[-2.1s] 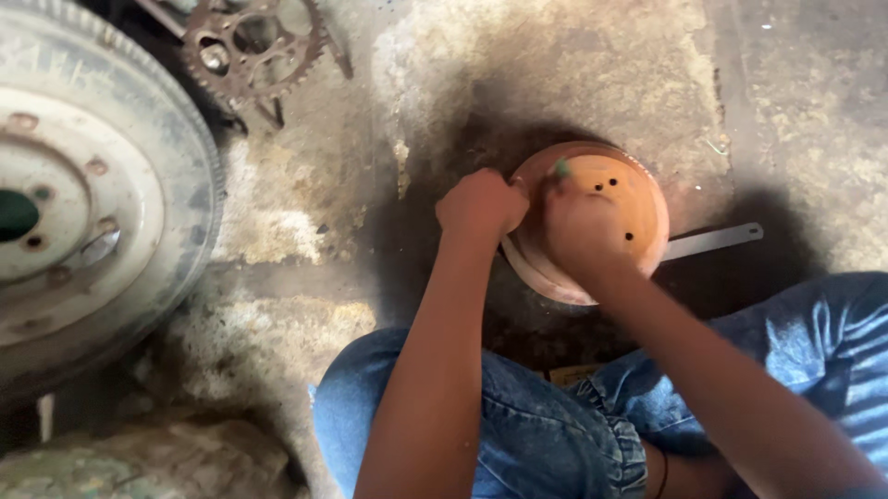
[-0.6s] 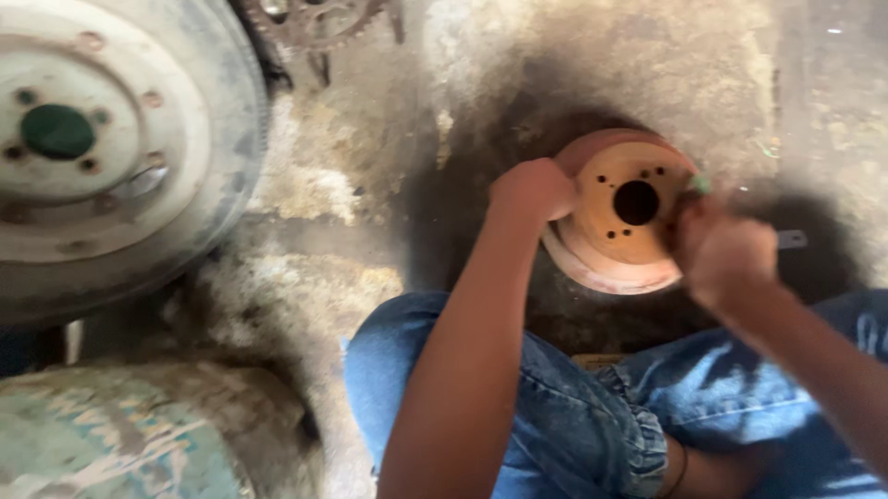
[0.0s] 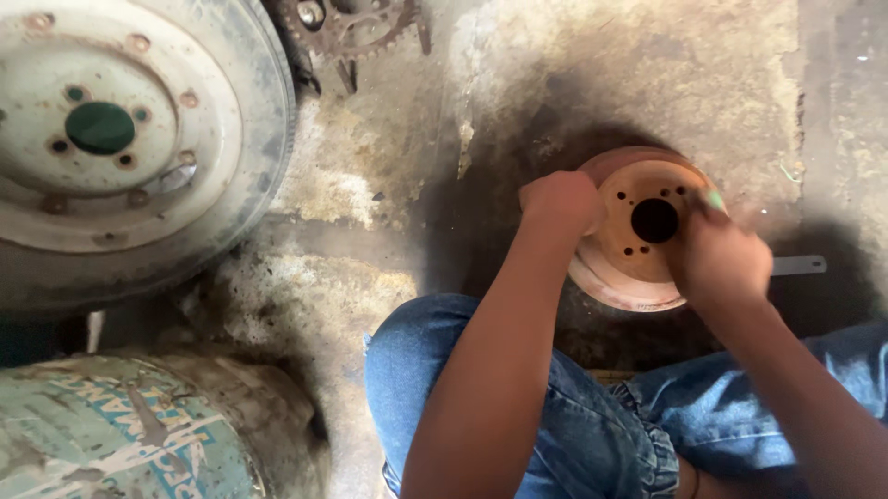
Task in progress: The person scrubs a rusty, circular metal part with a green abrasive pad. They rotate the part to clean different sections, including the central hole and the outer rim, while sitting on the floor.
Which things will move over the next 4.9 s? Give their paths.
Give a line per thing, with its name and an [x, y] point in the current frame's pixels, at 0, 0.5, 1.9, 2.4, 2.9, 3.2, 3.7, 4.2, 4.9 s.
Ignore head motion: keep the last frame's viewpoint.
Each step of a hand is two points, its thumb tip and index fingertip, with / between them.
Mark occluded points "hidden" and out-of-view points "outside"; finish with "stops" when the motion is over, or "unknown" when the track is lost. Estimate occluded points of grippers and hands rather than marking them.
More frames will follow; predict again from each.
rusty brake drum: [645, 229] [643, 224] [651, 234] [643, 235] [657, 237] [657, 237] [659, 235] [638, 235] [662, 202]
green and brown abrasive pad: [712, 202] [703, 180] [731, 218] [693, 189] [693, 180] [728, 250] [819, 226] [743, 220] [723, 221]
left hand: [582, 208]/[579, 204] [588, 201]/[576, 207] [603, 183]/[587, 159] [595, 191]/[581, 184] [591, 163]/[564, 119] [578, 153]/[543, 106] [587, 187]/[567, 180] [582, 185]/[560, 195] [609, 140]/[595, 146]
right hand: [681, 243]/[699, 210] [676, 222]/[682, 214] [712, 259]/[714, 244] [682, 245]/[679, 210] [675, 225]/[678, 209] [728, 303]/[733, 283] [860, 231]/[837, 226] [761, 223]/[751, 210] [771, 195]/[772, 198]

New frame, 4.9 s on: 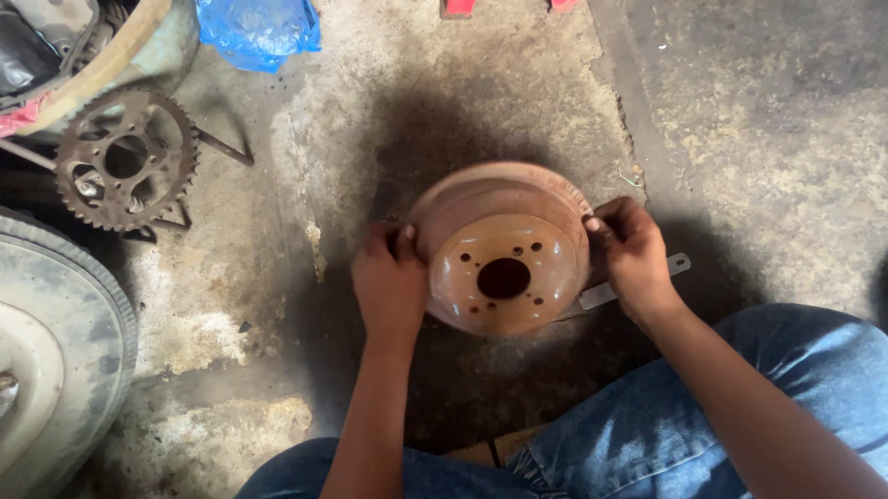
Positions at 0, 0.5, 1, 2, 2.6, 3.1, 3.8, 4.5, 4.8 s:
rusty brake drum: [501, 249] [492, 214] [481, 191] [481, 193] [492, 188] [469, 185] [465, 217] [468, 250] [468, 247]
left hand: [406, 227]/[401, 231] [397, 207]/[388, 204] [373, 187]/[379, 169] [377, 194]/[385, 183] [378, 209]/[386, 183] [341, 204]/[349, 172] [357, 214]/[370, 212] [433, 217]/[367, 247] [425, 212]/[355, 228]
right hand: [590, 222]/[594, 223] [590, 198]/[595, 191] [587, 181]/[577, 154] [578, 168]/[554, 159] [596, 163]/[575, 147] [577, 170]/[559, 152] [551, 182]/[537, 188] [545, 204]/[546, 210] [545, 200]/[549, 209]

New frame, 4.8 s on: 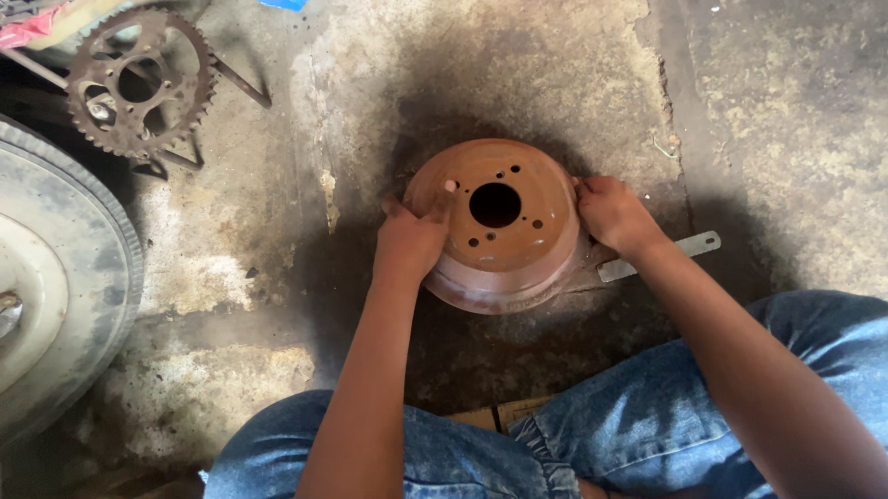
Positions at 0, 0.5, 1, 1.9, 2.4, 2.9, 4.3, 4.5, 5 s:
rusty brake drum: [494, 225] [489, 235] [499, 235] [484, 238] [486, 237] [466, 255] stops
green and brown abrasive pad: [591, 225] [591, 225] [608, 192] [485, 196] [482, 185] [517, 185] [476, 192] [460, 191] [476, 192]
left hand: [456, 183]/[381, 196] [384, 168]/[362, 150] [423, 203]/[411, 216] [441, 194]/[393, 228] [389, 151]/[399, 183] [335, 115]/[360, 164] [340, 140]/[358, 170] [337, 135]/[354, 172] [341, 139]/[359, 160]
right hand: [577, 183]/[579, 194] [623, 139]/[623, 159] [614, 205]/[634, 185] [507, 217]/[495, 204] [506, 218]/[488, 193] [506, 226]/[498, 225] [493, 218]/[486, 199] [489, 232]/[472, 209] [493, 235]/[486, 221]

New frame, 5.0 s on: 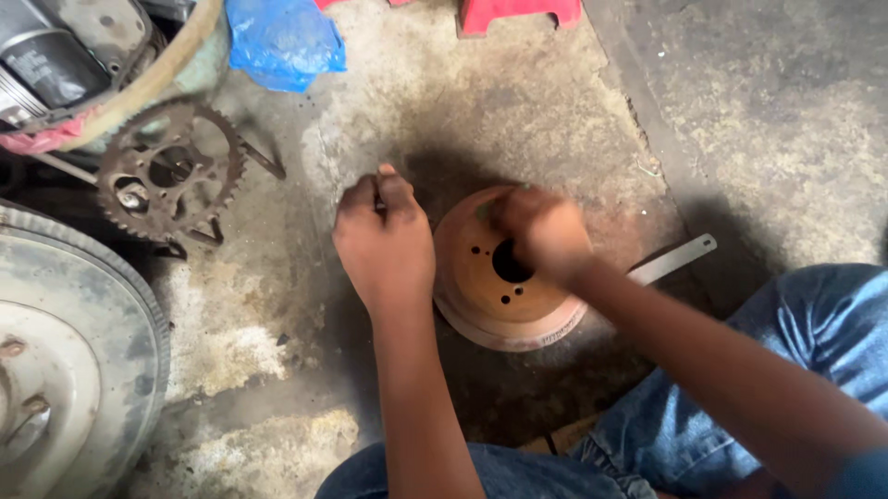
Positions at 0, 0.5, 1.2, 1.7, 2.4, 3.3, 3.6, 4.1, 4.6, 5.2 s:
rusty brake drum: [511, 269] [511, 269] [511, 269] [511, 269] [511, 269] [529, 259] [528, 251] [536, 264] [526, 266] [529, 261]
green and brown abrasive pad: [491, 212] [505, 212] [482, 220] [522, 247] [571, 261] [589, 213] [583, 202] hidden hidden hidden
small green abrasive pad: hidden hidden hidden hidden hidden hidden [487, 254] [499, 283] [511, 296] [496, 267]
left hand: [387, 167]/[401, 188] [388, 159]/[396, 178] [386, 151]/[400, 184] [370, 157]/[381, 192] [479, 181]/[458, 192] [486, 285]/[477, 244] [535, 290]/[484, 262] [582, 299]/[491, 290] [587, 338]/[507, 302] [560, 311]/[493, 273]
right hand: [512, 252]/[502, 240] [507, 246]/[490, 235] [502, 237]/[490, 228] [535, 274]/[518, 259] [590, 252]/[594, 245] [591, 190]/[584, 202] [593, 187]/[587, 195] [582, 218]/[565, 205] [573, 215]/[558, 205] [574, 212]/[560, 204]

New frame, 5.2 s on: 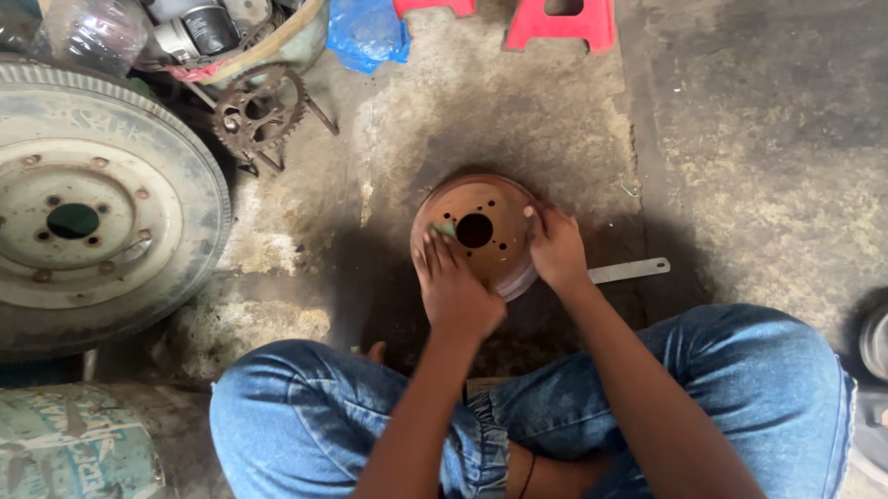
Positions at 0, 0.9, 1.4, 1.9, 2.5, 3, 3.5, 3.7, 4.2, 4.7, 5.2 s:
small green abrasive pad: [443, 230] [445, 234] [432, 221] [441, 206] [449, 190] [483, 175] [432, 208] [483, 175] [468, 206] [482, 203] [453, 195]
left hand: [485, 282]/[440, 234] [487, 283]/[439, 235] [490, 265]/[432, 226] [492, 247]/[437, 204] [492, 243]/[447, 196] [500, 232]/[477, 181] [488, 268]/[431, 216] [513, 246]/[482, 189] [515, 255]/[471, 219] [515, 241]/[478, 209] [487, 226]/[447, 192]
right hand: [530, 212]/[529, 205] [534, 218]/[532, 214] [520, 214]/[523, 203] [517, 217]/[519, 207] [514, 224]/[517, 211] [521, 218]/[523, 202] [519, 209]/[520, 201] [521, 210]/[521, 201] [527, 205]/[526, 203] stops

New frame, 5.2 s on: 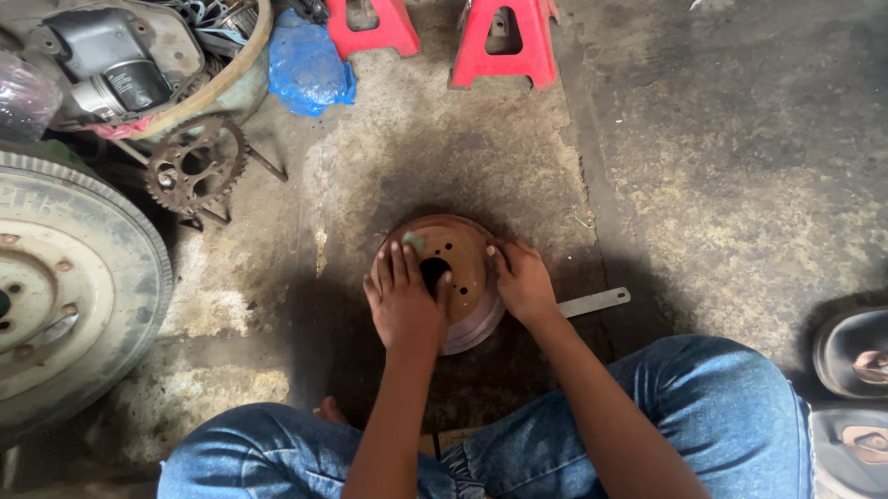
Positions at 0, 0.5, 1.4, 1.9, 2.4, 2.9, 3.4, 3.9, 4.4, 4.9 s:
small green abrasive pad: [412, 243] [475, 239] [493, 245] [417, 265] [476, 229] [448, 287] [406, 248] [488, 255] [444, 283] [431, 223]
left hand: [450, 274]/[406, 239] [496, 289]/[467, 237] [506, 297]/[481, 243] [455, 306]/[405, 269] [514, 291]/[468, 230] [507, 340]/[437, 290] [466, 288]/[397, 251] [534, 321]/[473, 253] [517, 333]/[439, 287] [479, 287]/[426, 231]
right hand: [493, 249]/[493, 243] [504, 242]/[502, 252] [512, 240]/[507, 242] [520, 233]/[507, 239] [523, 237]/[507, 239] [524, 234]/[506, 243] [555, 229]/[502, 247] [583, 223]/[538, 234] [509, 232]/[505, 260] [506, 238]/[491, 244]

